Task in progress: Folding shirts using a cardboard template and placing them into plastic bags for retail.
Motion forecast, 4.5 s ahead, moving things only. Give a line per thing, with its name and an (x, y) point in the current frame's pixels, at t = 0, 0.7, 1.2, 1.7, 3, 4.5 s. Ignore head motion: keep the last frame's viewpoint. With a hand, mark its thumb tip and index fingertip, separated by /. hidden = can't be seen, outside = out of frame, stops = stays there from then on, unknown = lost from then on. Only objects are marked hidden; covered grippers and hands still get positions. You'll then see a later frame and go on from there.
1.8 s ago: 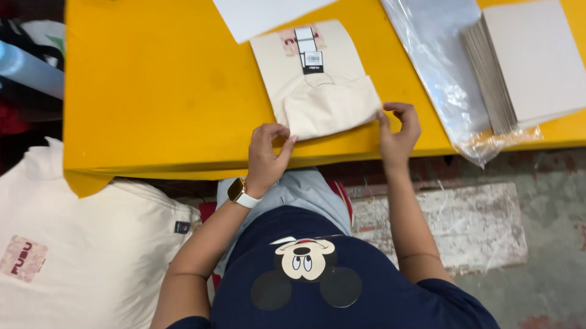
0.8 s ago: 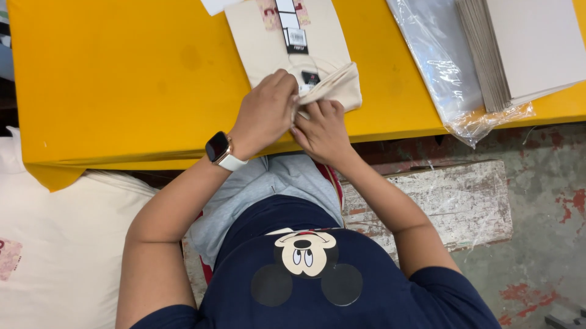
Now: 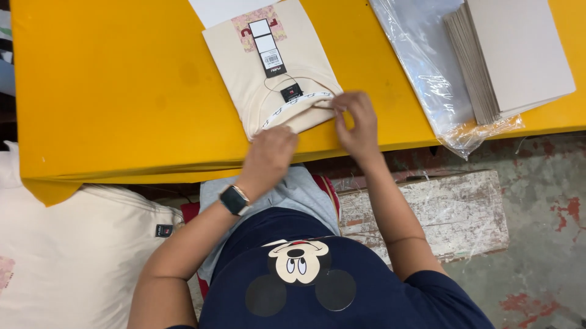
cream FUBU t-shirt with tags: (273, 71) (275, 68) (275, 67) (278, 71) (271, 69) (270, 60)
left hand: (290, 145)/(297, 137) (341, 120)/(322, 90) (345, 109)/(326, 99) (254, 130)/(250, 131) (251, 148)/(248, 140) (278, 128)/(281, 109)
right hand: (338, 111)/(331, 105) (326, 90)/(336, 90) (342, 108)/(341, 107) (272, 139)/(254, 126) (334, 116)/(343, 104) (332, 145)/(324, 134)

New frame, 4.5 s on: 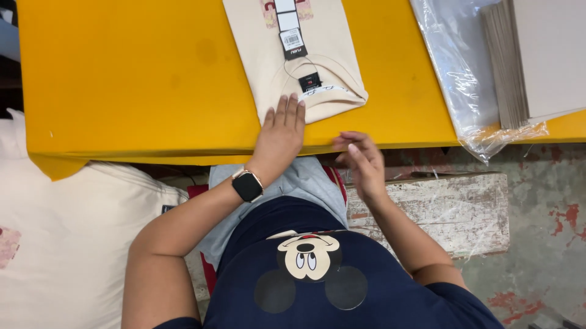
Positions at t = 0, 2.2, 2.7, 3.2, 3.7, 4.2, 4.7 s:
cream FUBU t-shirt with tags: (295, 50) (371, 75) (376, 74) (462, 65) (347, 80) stops
white paper sheet: hidden hidden outside (288, 47) (255, 43) (252, 39) (250, 42)
right hand: (353, 146)/(344, 133) (401, 100)/(396, 95) (413, 109)/(404, 99) (495, 97)/(478, 94) (391, 91)/(389, 75) (389, 83)/(388, 73) (389, 89)/(386, 76)

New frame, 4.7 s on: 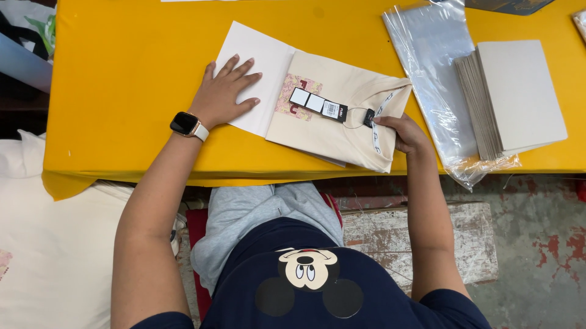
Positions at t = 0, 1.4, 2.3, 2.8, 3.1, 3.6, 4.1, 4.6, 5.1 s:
cream FUBU t-shirt with tags: (337, 111) (327, 112) (325, 110) (329, 114) (335, 116) (334, 116) (334, 115) (328, 111) (324, 111)
left hand: (258, 100)/(260, 75) (362, 99)/(362, 98) (366, 96)/(367, 93) (369, 99)/(368, 96) (305, 42)/(308, 33) (301, 66)/(310, 58) (299, 68)/(308, 59) (363, 98)/(358, 87) (359, 105)/(360, 98)
right hand: (375, 121)/(372, 110) (375, 125)/(368, 120) (347, 118)/(350, 114) (349, 128)/(352, 120) (354, 120)/(357, 121) (346, 112)/(340, 93) (387, 143)/(382, 114) (384, 117)/(376, 112) (352, 119)/(356, 117)

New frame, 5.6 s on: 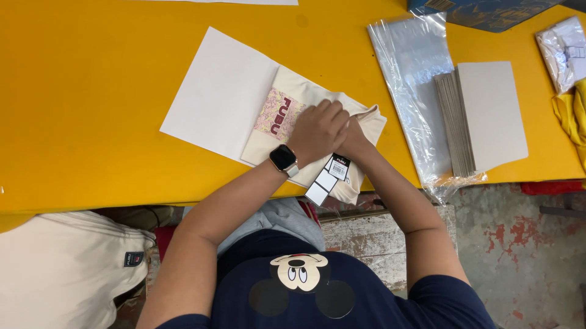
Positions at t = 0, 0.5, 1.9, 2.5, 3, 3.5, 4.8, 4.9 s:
cream FUBU t-shirt with tags: (309, 131) (314, 134) (313, 130) (312, 125) (311, 121) (325, 139) (294, 151) (293, 150)
white paper sheet: (222, 94) (222, 94) (222, 94) (222, 94) (224, 76) (293, 102) (281, 106) (281, 109)
left hand: (346, 125)/(347, 117) (283, 90)/(287, 74) (376, 111)/(375, 110) (385, 113)/(378, 105) (197, 81)/(160, 61) (305, 133)/(307, 130) (261, 159)/(272, 141) (286, 186)/(278, 148)
right hand: (320, 128)/(323, 129) (334, 141)/(335, 140) (378, 160)/(381, 153) (376, 150)/(376, 146) (366, 139)/(366, 144) (366, 153)/(387, 127) (346, 210)/(348, 140) (344, 196)/(339, 147)

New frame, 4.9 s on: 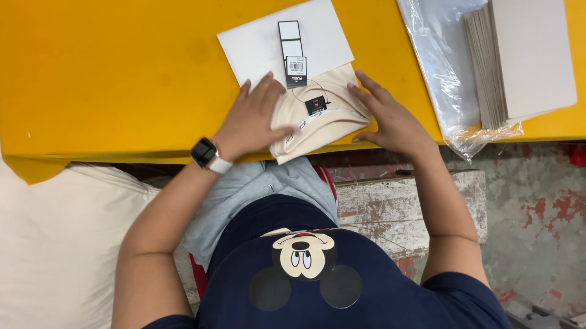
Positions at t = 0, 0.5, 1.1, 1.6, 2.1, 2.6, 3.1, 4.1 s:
white paper sheet: (284, 42) (294, 39) (294, 39) (301, 36) (291, 41) (297, 41) (297, 54) (297, 57)
clear plastic bag: (440, 59) (440, 59) (440, 59) (440, 59) (440, 59) (440, 59) outside hidden
left hand: (295, 134)/(285, 95) (298, 165)/(282, 112) (285, 150)/(273, 134) (281, 22)/outside (290, 43)/(282, 13) (293, 44)/(284, 13) (293, 57)/(285, 27) (293, 55)/(285, 24)
right hand: (355, 143)/(350, 88) (347, 135)/(349, 110) (337, 140)/(355, 121) (324, 135)/(318, 52) (318, 81)/(317, 22) (352, 1)/outside outside unknown

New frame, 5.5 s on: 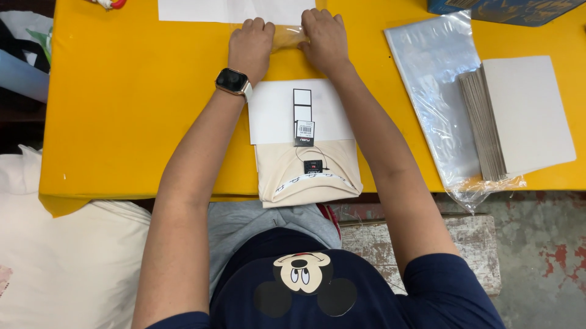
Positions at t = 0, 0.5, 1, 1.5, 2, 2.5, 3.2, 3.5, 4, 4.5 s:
cream FUBU t-shirt with tags: (304, 151) (304, 151) (304, 151) (304, 151) (304, 151) (305, 153) (305, 154) (304, 156) (304, 159) (295, 143)
white paper sheet: (300, 111) (300, 111) (300, 111) (300, 111) (300, 111) (303, 114) (294, 117) (291, 120) (295, 125) (282, 110)
clear plastic bag: (287, 27) (288, 27) (277, 19) (287, 35) (307, 42) (313, 58) (289, 78) (277, 97) (285, 130) (288, 140)
left hand: (257, 47)/(267, 35) (272, 48)/(280, 31) (278, 46)/(283, 39) (279, 55)/(290, 36) (265, 54)/(272, 48) (256, 75)/(275, 69) (233, 97)/(237, 100) (238, 135)/(240, 134) (267, 195)/(272, 183) (304, 229)/(315, 217)
right hand: (301, 46)/(308, 28) (314, 48)/(317, 39) (313, 49)/(313, 44) (329, 66)/(332, 59) (353, 64)/(342, 54) (339, 112)/(333, 89) (325, 128)/(316, 105) (326, 129)/(313, 111) (341, 218)/(341, 160) (347, 178)/(370, 170)

